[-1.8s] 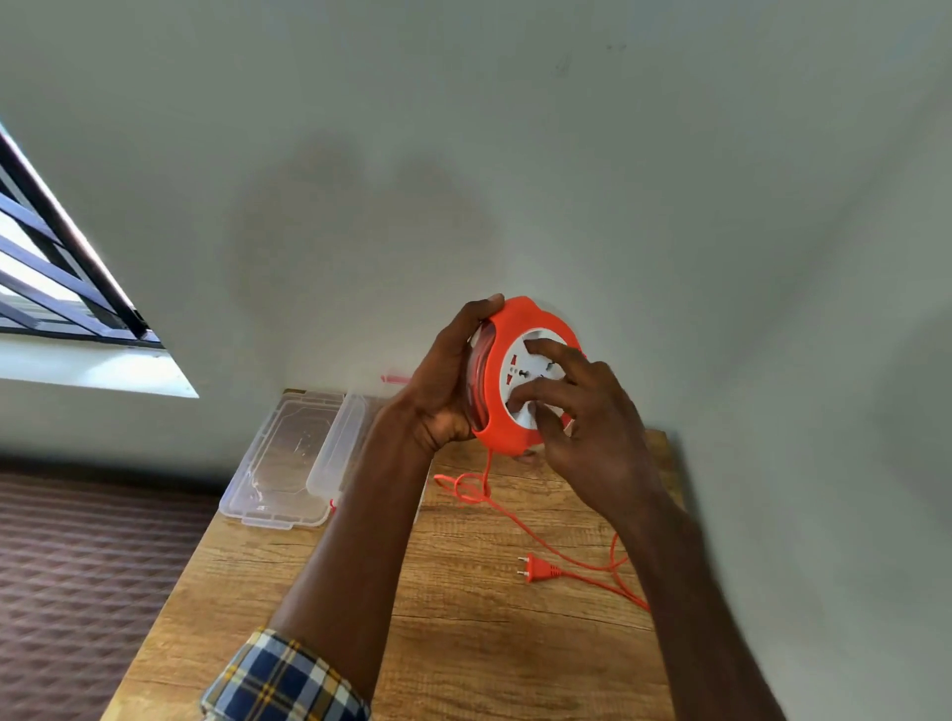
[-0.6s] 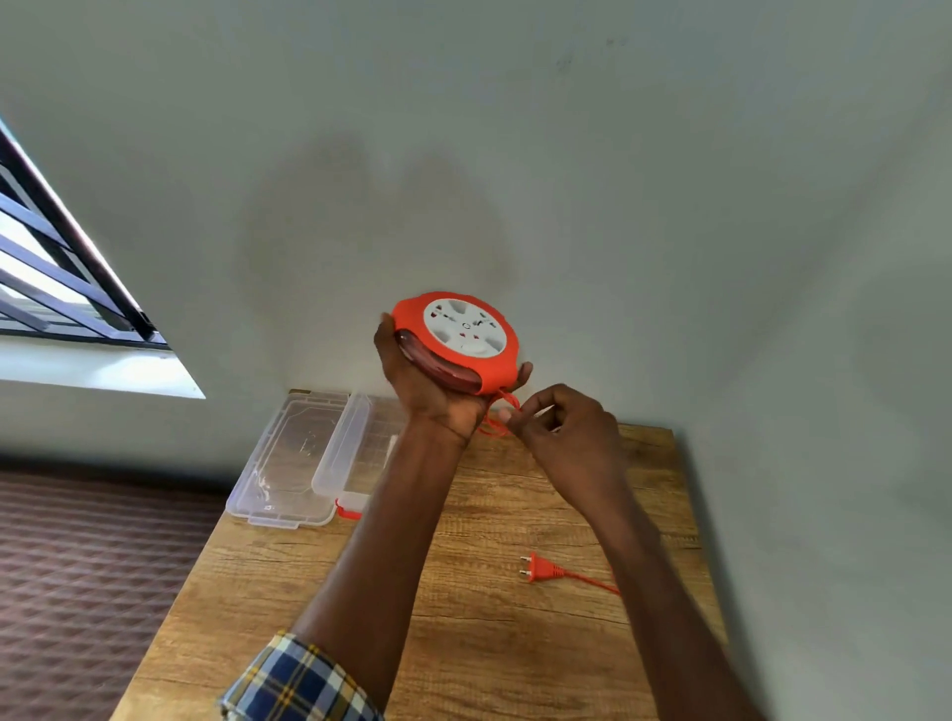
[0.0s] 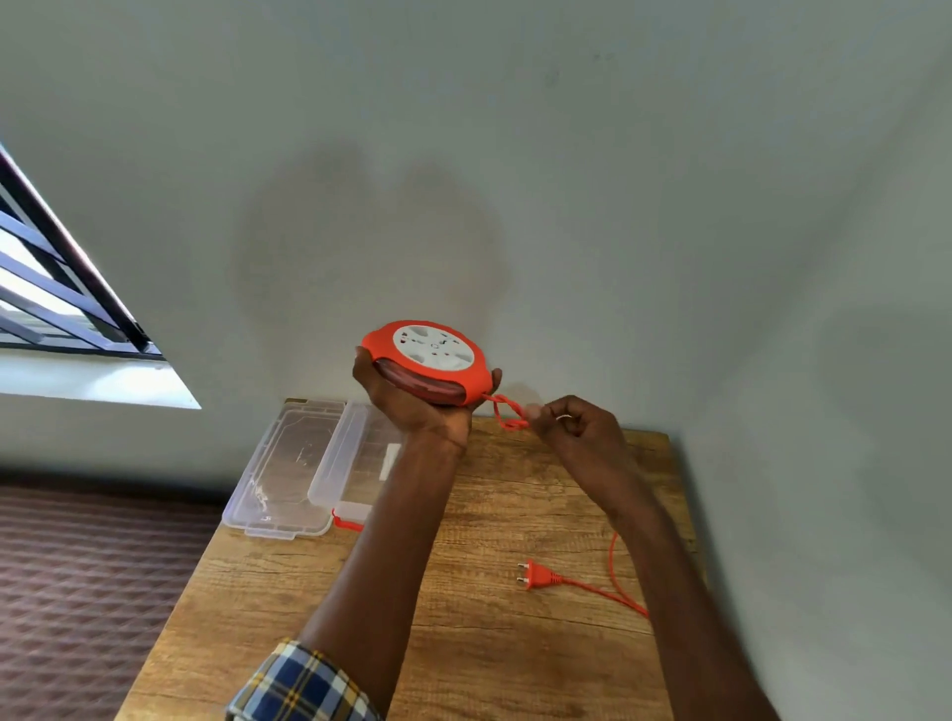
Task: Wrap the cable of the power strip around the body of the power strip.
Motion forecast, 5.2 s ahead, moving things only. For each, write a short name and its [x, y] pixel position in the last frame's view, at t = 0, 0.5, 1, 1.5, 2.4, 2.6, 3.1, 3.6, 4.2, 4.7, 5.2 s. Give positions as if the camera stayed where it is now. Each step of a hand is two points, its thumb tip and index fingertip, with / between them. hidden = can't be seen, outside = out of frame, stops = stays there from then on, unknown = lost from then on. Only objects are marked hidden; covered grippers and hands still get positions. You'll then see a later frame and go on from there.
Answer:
round orange power strip with cable: [427, 363] [457, 367] [454, 371] [457, 373] [450, 377] [456, 377] [425, 377] [421, 373] [446, 358] [513, 390] [508, 386]
left hand: [374, 346]/[432, 324] [407, 347]/[465, 328] [403, 350]/[462, 334] [407, 350]/[468, 333] [398, 355]/[459, 340] [405, 356]/[464, 341] [375, 360]/[435, 347] [371, 354]/[431, 341] [403, 314]/[468, 321] [480, 323]/[535, 355] [479, 317]/[536, 355]
right hand: [531, 402]/[536, 422] [525, 403]/[533, 410] [530, 413]/[528, 406] [529, 417]/[529, 409] [533, 414]/[541, 395] [547, 417]/[546, 391] [622, 376]/[573, 387] [579, 459]/[578, 444] [580, 480]/[566, 416] [543, 421]/[511, 378] [525, 416]/[521, 374]

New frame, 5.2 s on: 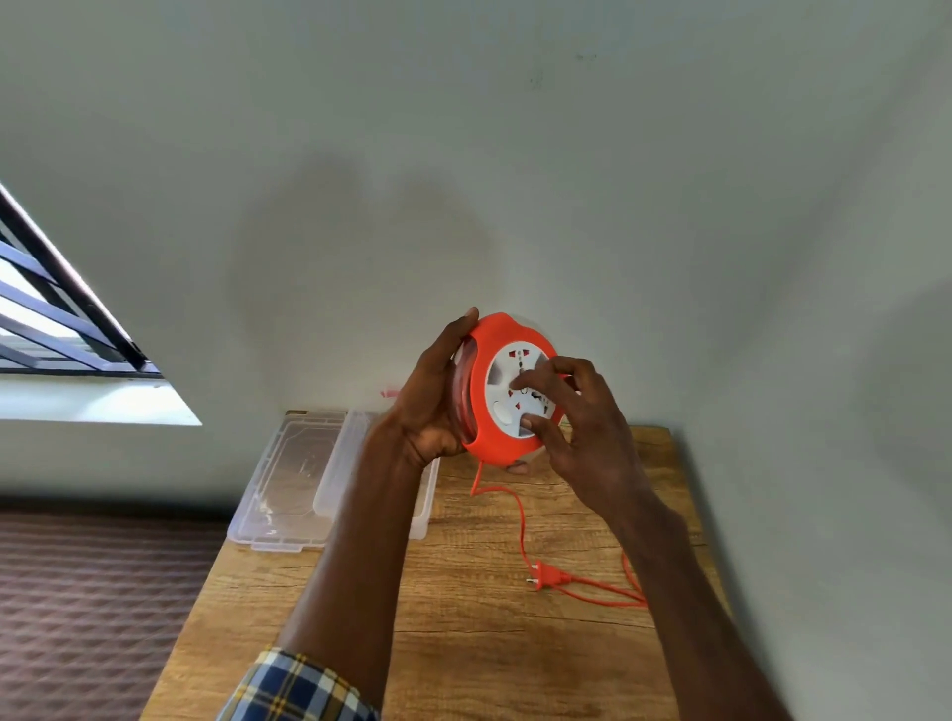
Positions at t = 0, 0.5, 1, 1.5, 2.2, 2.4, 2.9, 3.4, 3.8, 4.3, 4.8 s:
round orange power strip with cable: [509, 388] [528, 390] [524, 390] [521, 387] [523, 383] [523, 391] [536, 384] [528, 385] [532, 378] [521, 385] [517, 380]
left hand: [477, 321]/[535, 356] [508, 320]/[551, 357] [510, 322]/[553, 360] [506, 320]/[548, 357] [496, 315]/[546, 351] [505, 319]/[553, 359] [516, 315]/[562, 353] [516, 315]/[559, 356] [508, 307]/[557, 344] [503, 315]/[547, 354] [497, 309]/[547, 352]
right hand: [527, 418]/[522, 376] [513, 408]/[569, 369] [542, 403]/[526, 369] [527, 416]/[534, 360] [558, 415]/[529, 370] [531, 429]/[526, 373] [549, 370]/[575, 356] [519, 406]/[549, 354] [546, 391]/[556, 358] [541, 415]/[527, 370] [533, 412]/[520, 361]

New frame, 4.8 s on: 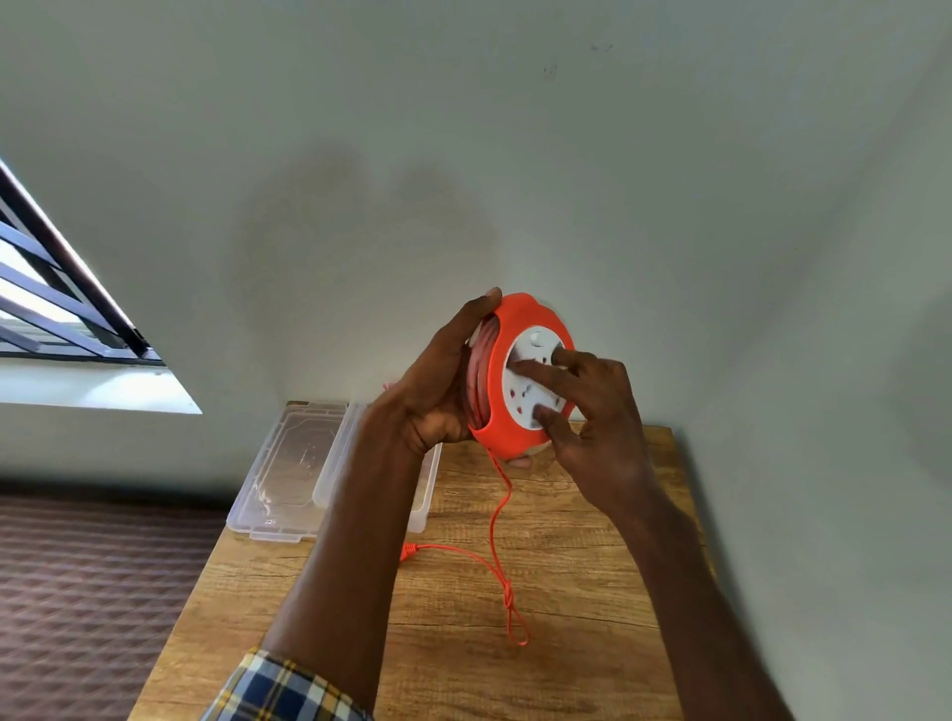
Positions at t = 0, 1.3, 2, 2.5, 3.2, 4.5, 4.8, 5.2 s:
round orange power strip with cable: [521, 375] [521, 383] [506, 353] [432, 346] [429, 357] [446, 359] stops
left hand: [502, 303]/[551, 348] [503, 309]/[551, 338] [469, 294]/[528, 310] [379, 323]/[446, 300] [378, 335]/[438, 314] [394, 339]/[458, 318] stops
right hand: [536, 408]/[524, 356] [531, 420]/[534, 352] [554, 370]/[576, 348] [474, 448]/[484, 431] [554, 408]/[552, 419] [535, 421]/[513, 413] [528, 435]/[516, 399] [527, 436]/[511, 419]

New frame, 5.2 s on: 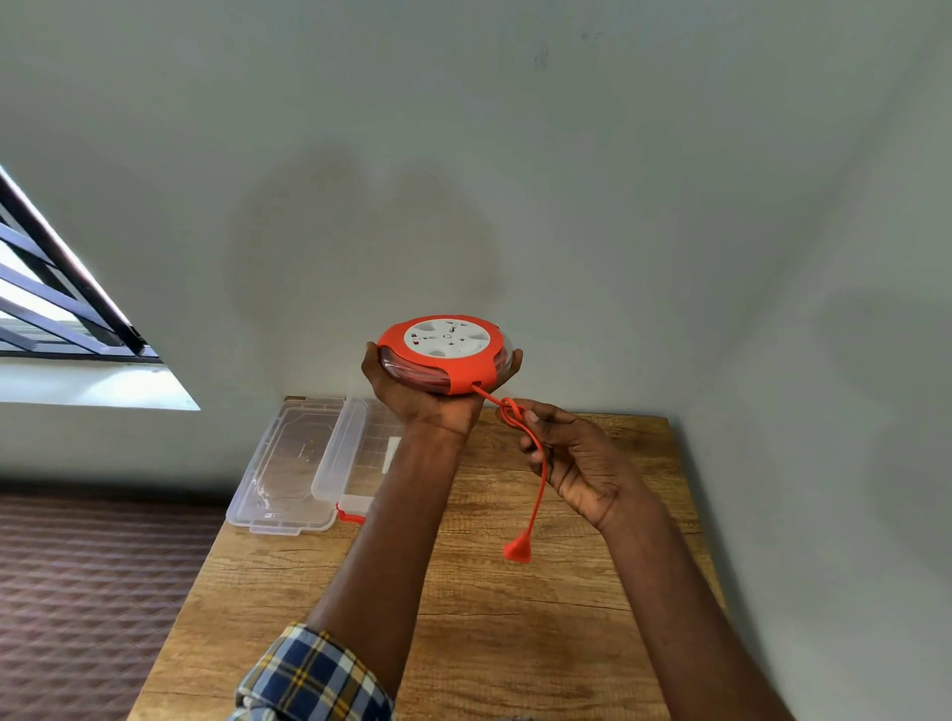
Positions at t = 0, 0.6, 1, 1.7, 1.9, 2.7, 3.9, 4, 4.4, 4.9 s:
round orange power strip with cable: [443, 354] [443, 357] [411, 355] [426, 362] [432, 360] [436, 330] [512, 372] [513, 371] [511, 382] [519, 376]
left hand: [396, 333]/[458, 315] [393, 335]/[455, 318] [361, 341]/[421, 318] [372, 345]/[433, 324] [378, 342]/[439, 321] [383, 289]/[459, 286] [501, 303]/[540, 335] [502, 302]/[542, 333] [498, 310]/[541, 347] [515, 308]/[551, 343]
right hand: [523, 424]/[507, 408] [529, 401]/[507, 414] [571, 407]/[561, 410] [538, 396]/[520, 393] [516, 391]/[509, 385] [578, 378]/[574, 368] [508, 370]/[547, 339] [519, 358]/[549, 340] [536, 403]/[521, 357] [522, 364]/[555, 351]

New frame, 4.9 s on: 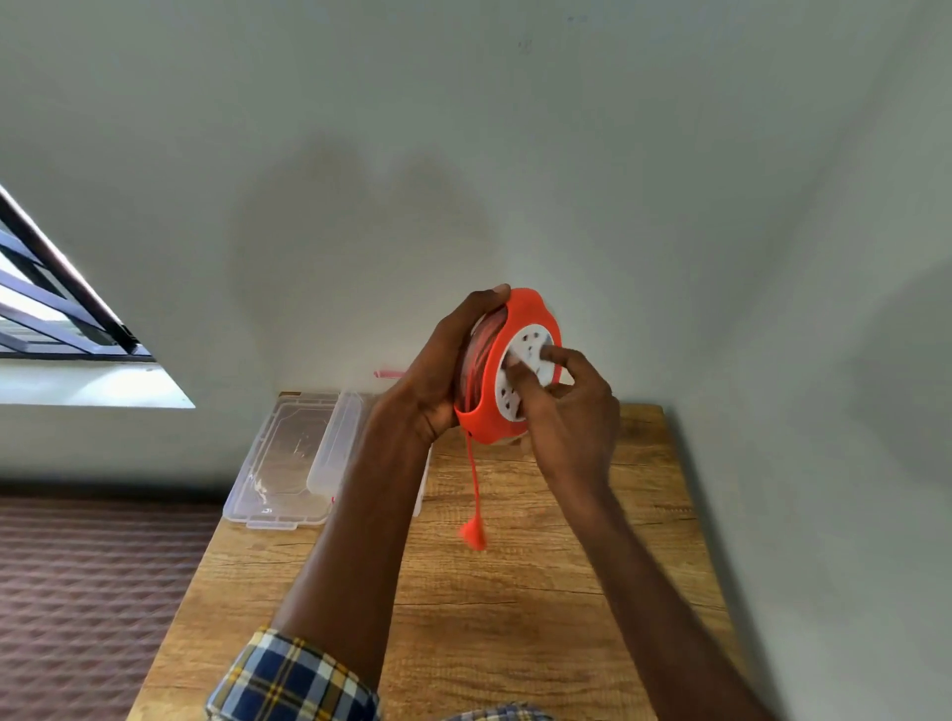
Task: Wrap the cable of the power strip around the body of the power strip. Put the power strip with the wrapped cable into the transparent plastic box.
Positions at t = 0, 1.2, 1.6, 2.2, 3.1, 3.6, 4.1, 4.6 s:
round orange power strip with cable: [509, 366] [508, 359] [509, 366] [450, 362] [411, 423] [387, 432] [381, 443] [402, 460]
left hand: [503, 298]/[540, 333] [488, 290]/[533, 318] [489, 299]/[534, 322] [398, 335]/[450, 316] [368, 417]/[383, 407] [336, 429]/[332, 425] [335, 432]/[333, 432] [342, 428]/[337, 416]
right hand: [511, 354]/[545, 340] [520, 379]/[537, 333] [507, 403]/[524, 336] [515, 384]/[527, 386] [419, 412]/[441, 385] [383, 411]/[415, 385] [363, 427]/[388, 403] [397, 423]/[406, 413]

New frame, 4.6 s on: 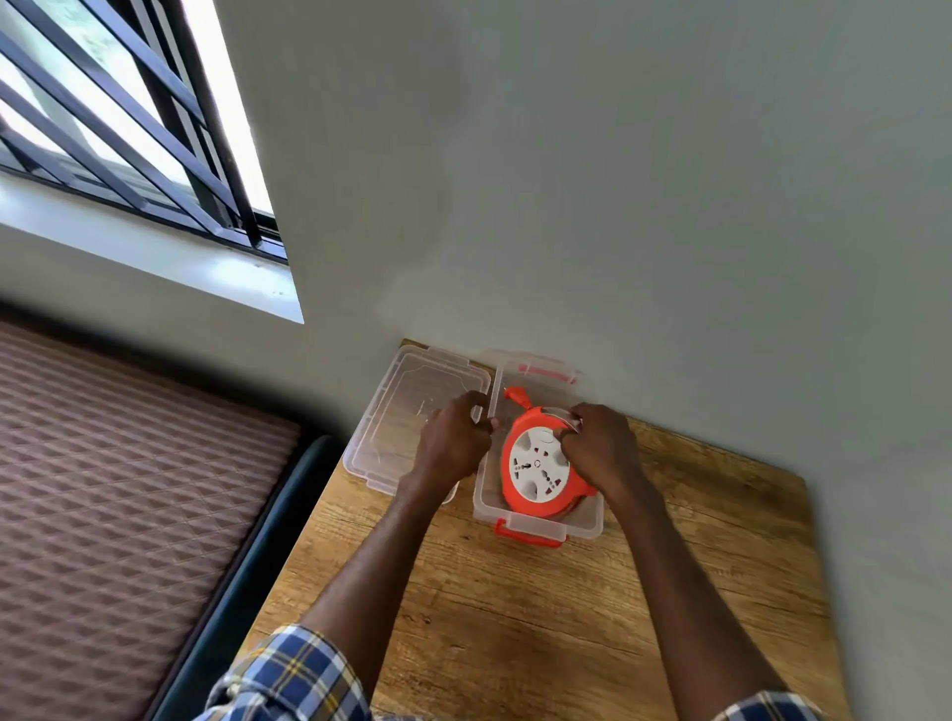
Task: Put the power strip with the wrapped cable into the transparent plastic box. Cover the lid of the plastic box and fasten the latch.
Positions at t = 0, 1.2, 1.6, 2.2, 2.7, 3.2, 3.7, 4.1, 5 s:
round orange power strip with cable: [543, 464] [534, 464] [551, 470] [628, 533] [610, 524] stops
clear plastic box with red latches: [540, 452] [543, 458] [551, 460] [653, 535] [644, 537] [642, 529] stops
clear plastic lid: [418, 422] [418, 422] [418, 422] [418, 422] [418, 422] [418, 422] [418, 421] [422, 405] [619, 505]
left hand: [499, 416]/[491, 398] [495, 473]/[474, 459] [483, 477]/[477, 438] [571, 479]/[571, 458] [569, 472]/[572, 459] [457, 425]/[450, 412] [367, 437]/[350, 447] [353, 414]/[358, 405] [510, 465]/[527, 475]
right hand: [562, 430]/[567, 418] [558, 443]/[559, 418] [589, 409]/[590, 376] [745, 576]/[753, 565] [723, 577]/[740, 580] [622, 459]/[613, 454] [428, 420]/[458, 406] [485, 381]/[474, 391] [707, 502]/[700, 501]

